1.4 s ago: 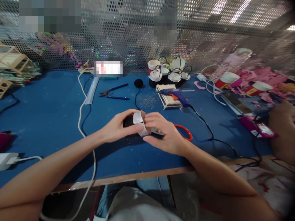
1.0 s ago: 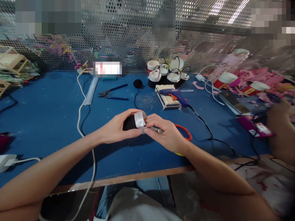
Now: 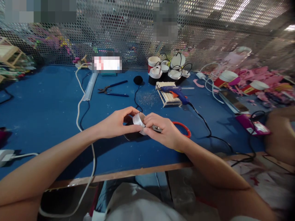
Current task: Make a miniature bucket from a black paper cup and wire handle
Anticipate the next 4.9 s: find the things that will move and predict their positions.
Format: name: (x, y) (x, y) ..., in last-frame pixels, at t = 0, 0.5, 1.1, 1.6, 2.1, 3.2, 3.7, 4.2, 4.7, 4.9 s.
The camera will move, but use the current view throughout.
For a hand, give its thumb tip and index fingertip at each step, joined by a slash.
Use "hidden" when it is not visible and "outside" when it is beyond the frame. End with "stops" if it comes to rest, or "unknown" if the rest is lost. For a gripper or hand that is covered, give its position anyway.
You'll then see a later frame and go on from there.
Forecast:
black paper cup with white rim band: (136, 125) (136, 123) (139, 124) (139, 125) (140, 124) (142, 119) (141, 121) (142, 123) (141, 125) (143, 121)
left hand: (142, 129)/(142, 117) (142, 125)/(143, 115) (144, 130)/(145, 117) (145, 132)/(144, 119) (144, 133)/(145, 115) (139, 127)/(146, 112) (144, 134)/(145, 112) (140, 130)/(148, 118) (140, 123)/(149, 122) (146, 130)/(145, 116)
right hand: (145, 130)/(148, 134) (144, 128)/(150, 132) (146, 125)/(151, 131) (146, 123)/(150, 131) (145, 121)/(151, 128) (147, 128)/(151, 127) (145, 132)/(147, 122) (153, 122)/(152, 125) (155, 115)/(150, 117) (150, 116)/(151, 120)

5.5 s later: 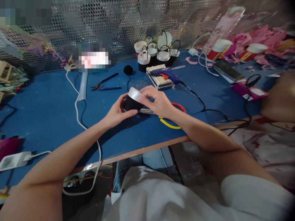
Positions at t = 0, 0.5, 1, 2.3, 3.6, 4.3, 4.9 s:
black paper cup with white rim band: (134, 101) (135, 101) (133, 104) (133, 108) (134, 111) (130, 109) (129, 104)
left hand: (138, 112)/(133, 95) (138, 112)/(133, 94) (138, 116)/(135, 96) (135, 111)/(136, 97) (139, 116)/(141, 105) (128, 113)/(140, 106) (134, 108)/(128, 91)
right hand: (139, 99)/(141, 102) (139, 101)/(141, 101) (137, 115)/(139, 104) (149, 95)/(138, 102) (138, 105)/(141, 109) (139, 106)/(139, 107) (156, 77)/(154, 77)

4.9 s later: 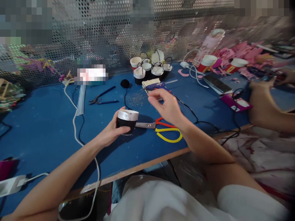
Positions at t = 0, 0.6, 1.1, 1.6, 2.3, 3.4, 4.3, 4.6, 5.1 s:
black paper cup with white rim band: (127, 122) (124, 118) (119, 112) (118, 111) (120, 113) (121, 114) stops
blue hot glue gun: (159, 87) (161, 85) (155, 103) (151, 113) (153, 105) (155, 104) (153, 103) stops
left hand: (132, 127)/(126, 108) (127, 123)/(122, 106) (126, 117)/(115, 107) (126, 118)/(113, 104) (125, 119)/(117, 104) (124, 119)/(119, 103) stops
right hand: (151, 98)/(149, 96) (164, 93)/(166, 86) (147, 111)/(151, 105) (147, 118)/(147, 116) (146, 113)/(149, 115) (147, 112)/(150, 117) (146, 113)/(148, 119) stops

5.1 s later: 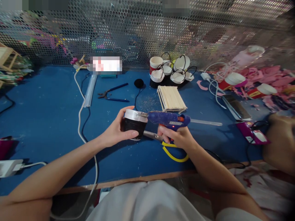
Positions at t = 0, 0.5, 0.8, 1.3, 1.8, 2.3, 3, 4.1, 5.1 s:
black paper cup with white rim band: (135, 124) (134, 123) (134, 123) (135, 123) (135, 123) (135, 123) (127, 115) (135, 122) (121, 105)
blue hot glue gun: (168, 120) (168, 120) (170, 120) (169, 120) (169, 121) (168, 120) (168, 126) (168, 121) (178, 91)
left hand: (138, 133)/(134, 108) (137, 132)/(134, 108) (136, 132)/(133, 107) (137, 134)/(136, 107) (135, 131)/(135, 107) (135, 131)/(134, 107) (137, 126)/(121, 97) (135, 126)/(136, 107) (129, 114)/(120, 100)
right hand: (160, 128)/(160, 136) (159, 128)/(160, 136) (160, 129)/(161, 136) (161, 127)/(160, 135) (160, 128)/(159, 136) (159, 128)/(159, 136) (158, 131)/(160, 132) (160, 128)/(160, 134) (174, 101)/(175, 105)

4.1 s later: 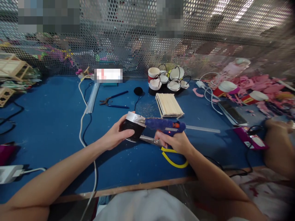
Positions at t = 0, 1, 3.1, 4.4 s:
black paper cup with white rim band: (134, 126) (121, 111) (129, 112) (129, 112)
blue hot glue gun: (165, 125) (175, 99) (168, 101) (168, 101)
left hand: (135, 130)/(135, 113) (128, 119)/(121, 106) (136, 81)/(136, 77) (160, 69)/(159, 70)
right hand: (158, 132)/(158, 138) (171, 107)/(171, 110) (173, 117)/(172, 115) (173, 111)/(171, 109)

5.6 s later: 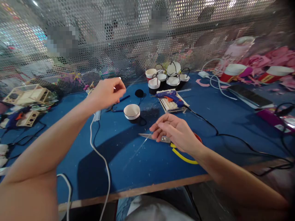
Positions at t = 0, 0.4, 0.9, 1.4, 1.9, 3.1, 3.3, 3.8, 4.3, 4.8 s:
black paper cup with white rim band: (132, 114) (132, 114) (132, 114) (132, 110) (133, 107) (132, 115) stops
thin metal wire: (146, 140) (145, 147) (142, 130) (148, 121) (153, 112) (151, 127) (142, 133) (149, 147) (145, 138) (146, 142)
left hand: (124, 93)/(125, 94) (128, 87)/(128, 86) unknown
right hand: (159, 123)/(158, 125) (160, 122)/(159, 122) (167, 112)/(169, 110) (172, 106)/(173, 105) (180, 103)/(181, 101) (166, 110)/(162, 108) (150, 128)/(148, 126) (148, 127)/(147, 126) (145, 138)/(145, 140) (145, 141)/(144, 144)

